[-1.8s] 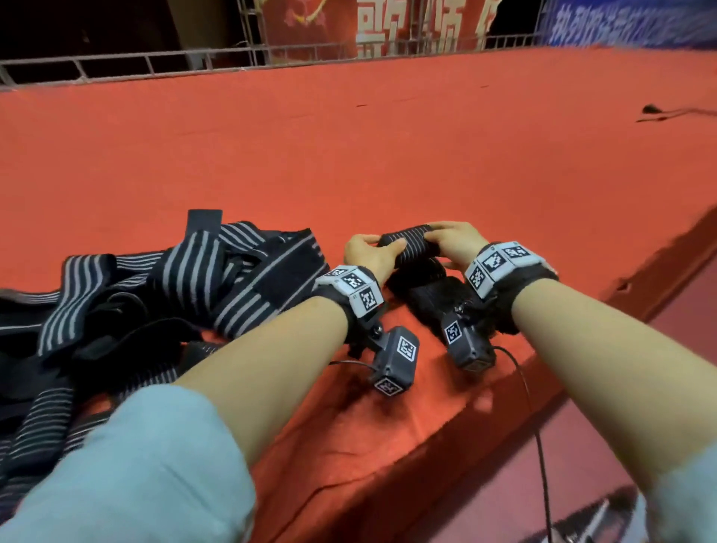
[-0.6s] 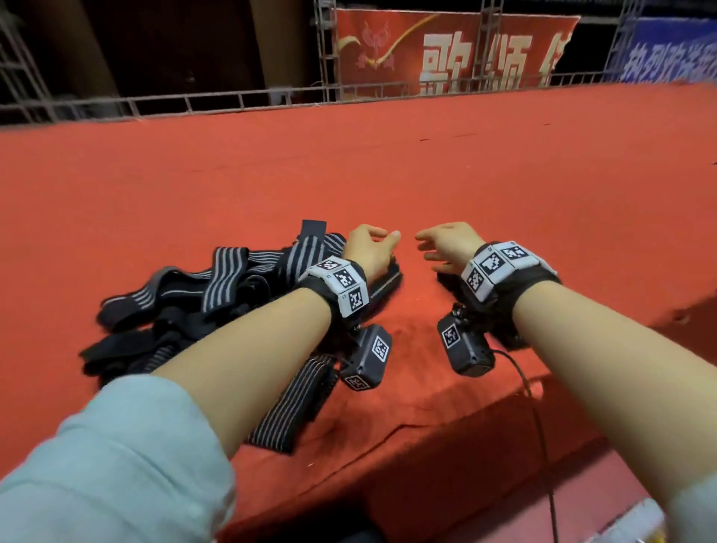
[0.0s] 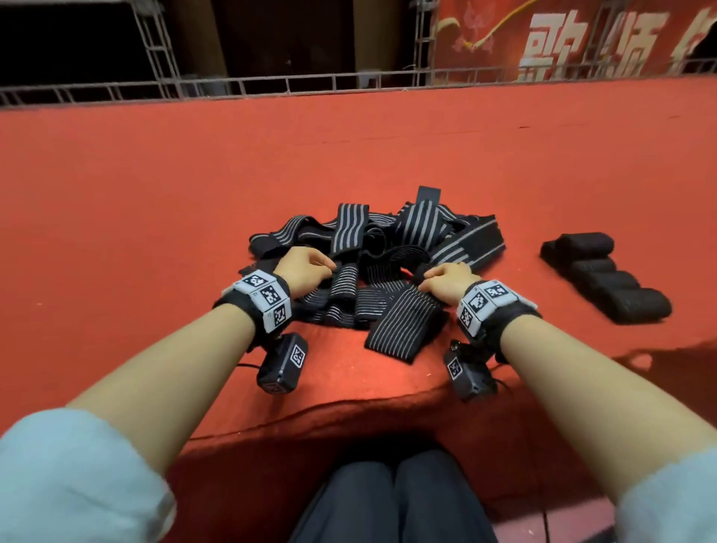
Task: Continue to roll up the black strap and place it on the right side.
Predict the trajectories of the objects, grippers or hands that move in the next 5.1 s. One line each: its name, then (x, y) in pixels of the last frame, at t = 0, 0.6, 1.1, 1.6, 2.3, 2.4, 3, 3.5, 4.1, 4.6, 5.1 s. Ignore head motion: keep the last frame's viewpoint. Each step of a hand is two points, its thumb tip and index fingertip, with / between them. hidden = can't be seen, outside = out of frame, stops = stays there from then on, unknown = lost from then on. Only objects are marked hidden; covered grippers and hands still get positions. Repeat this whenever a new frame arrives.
black pinstriped strap: (403, 322) (417, 301) (421, 284) (388, 300) (389, 313) (390, 314) (372, 325) (339, 305) (381, 241) (387, 303) (382, 345)
left hand: (329, 274)/(335, 274) (382, 313)/(385, 301) (399, 283)/(396, 286) (390, 258)/(394, 260) (400, 279)/(405, 270) (399, 282)/(404, 281) (384, 269)/(382, 293) (332, 270)/(328, 270) (373, 236)/(371, 243) (377, 291)/(365, 300) (398, 333)/(389, 335)
right hand: (413, 291)/(411, 288) (457, 266)/(456, 240) (481, 255)/(483, 225) (432, 260)/(419, 235) (389, 286)/(378, 294) (390, 286)/(380, 294) (386, 280)/(382, 287) (419, 279)/(415, 261) (458, 175)/(453, 159) (502, 201)/(494, 208) (392, 315)/(380, 297)

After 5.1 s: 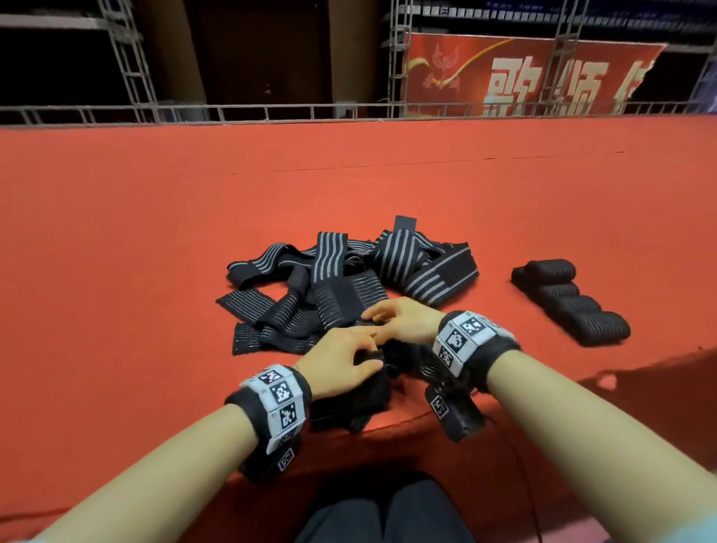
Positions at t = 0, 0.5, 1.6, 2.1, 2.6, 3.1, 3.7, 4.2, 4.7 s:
black pinstriped strap: (364, 375) (350, 357) (335, 314) (348, 320) (365, 326) (364, 327) (372, 325) (379, 265) (336, 333)
left hand: (380, 362)/(371, 365) (350, 336)/(344, 340) (281, 264)/(295, 264) (328, 273)/(338, 275) (358, 277)/(364, 280) (358, 277)/(362, 278) (360, 280)/(365, 274) (361, 155)/(379, 139) (296, 187)/(316, 177)
right hand: (373, 343)/(361, 325) (402, 296)/(379, 300) (418, 311)/(424, 313) (418, 283)/(414, 267) (400, 280)/(393, 292) (399, 289)/(375, 289) (386, 285)/(384, 302) (409, 144)/(389, 148) (341, 191)/(320, 202)

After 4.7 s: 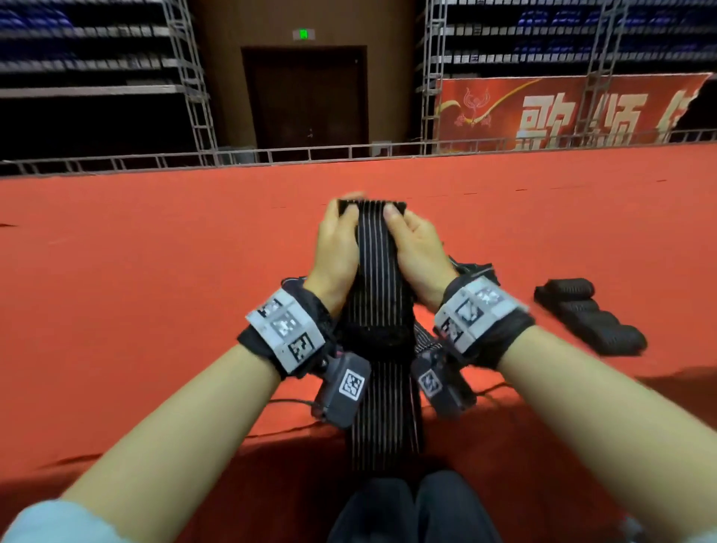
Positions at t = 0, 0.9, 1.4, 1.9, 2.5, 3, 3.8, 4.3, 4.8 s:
black pinstriped strap: (378, 313) (353, 380) (359, 381) (359, 375) (358, 372) (361, 368) (357, 367) (359, 371) (355, 363)
left hand: (353, 209)/(366, 203) (336, 345)/(339, 339) (334, 350)/(344, 344) (345, 347)/(353, 344) (347, 354)/(354, 339) (346, 350)/(351, 344) (346, 355)/(347, 345) (355, 350)/(354, 341) (352, 350)/(346, 336)
right hand: (383, 212)/(368, 220) (364, 346)/(357, 342) (369, 345)/(360, 344) (369, 350)/(363, 342) (368, 349)/(364, 337) (371, 351)/(363, 341) (364, 350)/(360, 345) (375, 363)/(362, 348) (364, 350)/(361, 345)

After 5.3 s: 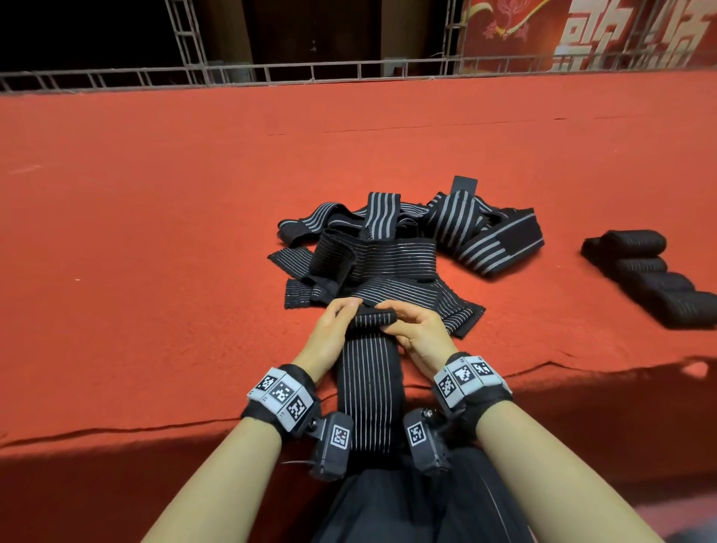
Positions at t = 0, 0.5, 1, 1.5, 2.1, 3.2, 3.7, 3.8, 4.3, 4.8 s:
black pinstriped strap: (370, 336) (367, 330) (368, 330) (367, 329) (370, 324) (375, 329) (375, 318) (375, 319) (379, 316) (387, 313)
left hand: (352, 300)/(361, 300) (356, 310)/(347, 292) (361, 305)/(355, 297) (354, 300)/(353, 296) (368, 326)/(356, 299) (358, 304)/(365, 305) (357, 315)/(351, 286) (360, 319)/(351, 290) (370, 329)/(360, 302) (371, 317)/(355, 341)
right hand: (383, 332)/(377, 311) (377, 306)/(375, 305) (377, 307)/(378, 290) (380, 313)/(372, 308) (382, 309)/(377, 300) (388, 330)/(390, 306) (391, 313)/(376, 300) (393, 302)/(378, 302) (399, 305)/(389, 299) (406, 304)/(399, 299)

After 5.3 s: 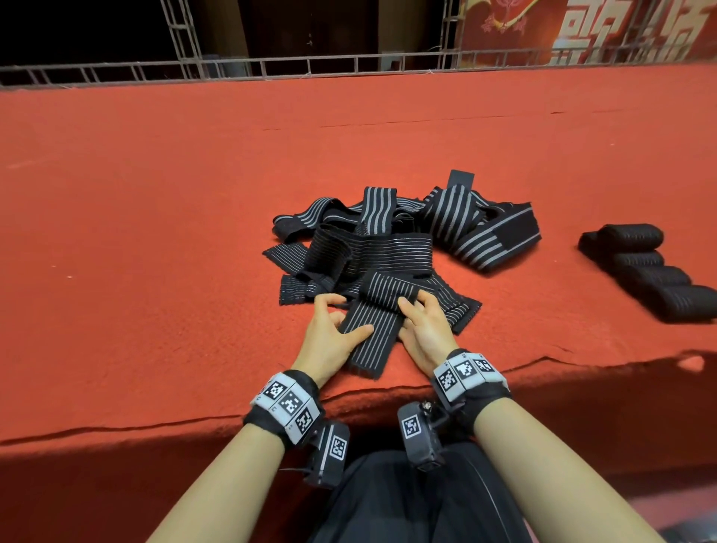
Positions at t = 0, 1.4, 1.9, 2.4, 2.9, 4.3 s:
black pinstriped strap: (383, 307) (370, 308) (372, 307) (376, 305) (376, 310) (663, 253)
left hand: (371, 326)/(348, 302) (356, 313)/(357, 302) (359, 307)/(371, 306) (360, 311)/(361, 300) (361, 298)/(362, 299) (653, 253)/(635, 263)
right hand: (399, 301)/(399, 291) (384, 309)/(382, 289) (384, 304)/(405, 279) (384, 323)/(387, 294) (396, 299)/(381, 287) (673, 251)/(669, 250)

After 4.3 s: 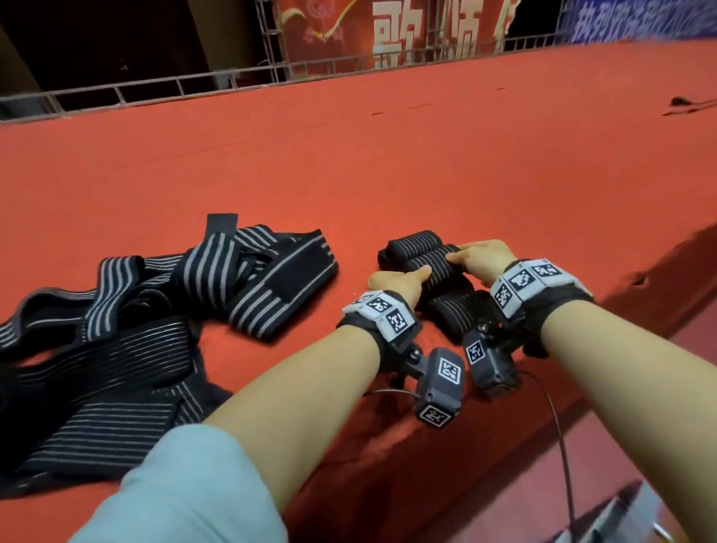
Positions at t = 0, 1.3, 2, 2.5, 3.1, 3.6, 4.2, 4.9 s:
black pinstriped strap: (434, 266) (423, 279) stops
black pinstriped strap: (106, 386) (130, 398) (75, 396) outside (35, 409) (41, 400) (34, 419) (56, 429)
left hand: (430, 265)/(417, 281) (39, 420)/(45, 407) outside outside outside outside outside outside
right hand: (446, 258)/(447, 256) (165, 402)/(182, 401) (109, 473)/(148, 407) (97, 365)/(79, 387) (263, 313)/(291, 280) (36, 449)/(78, 434) (49, 418)/(39, 405) (24, 448)/(56, 438)

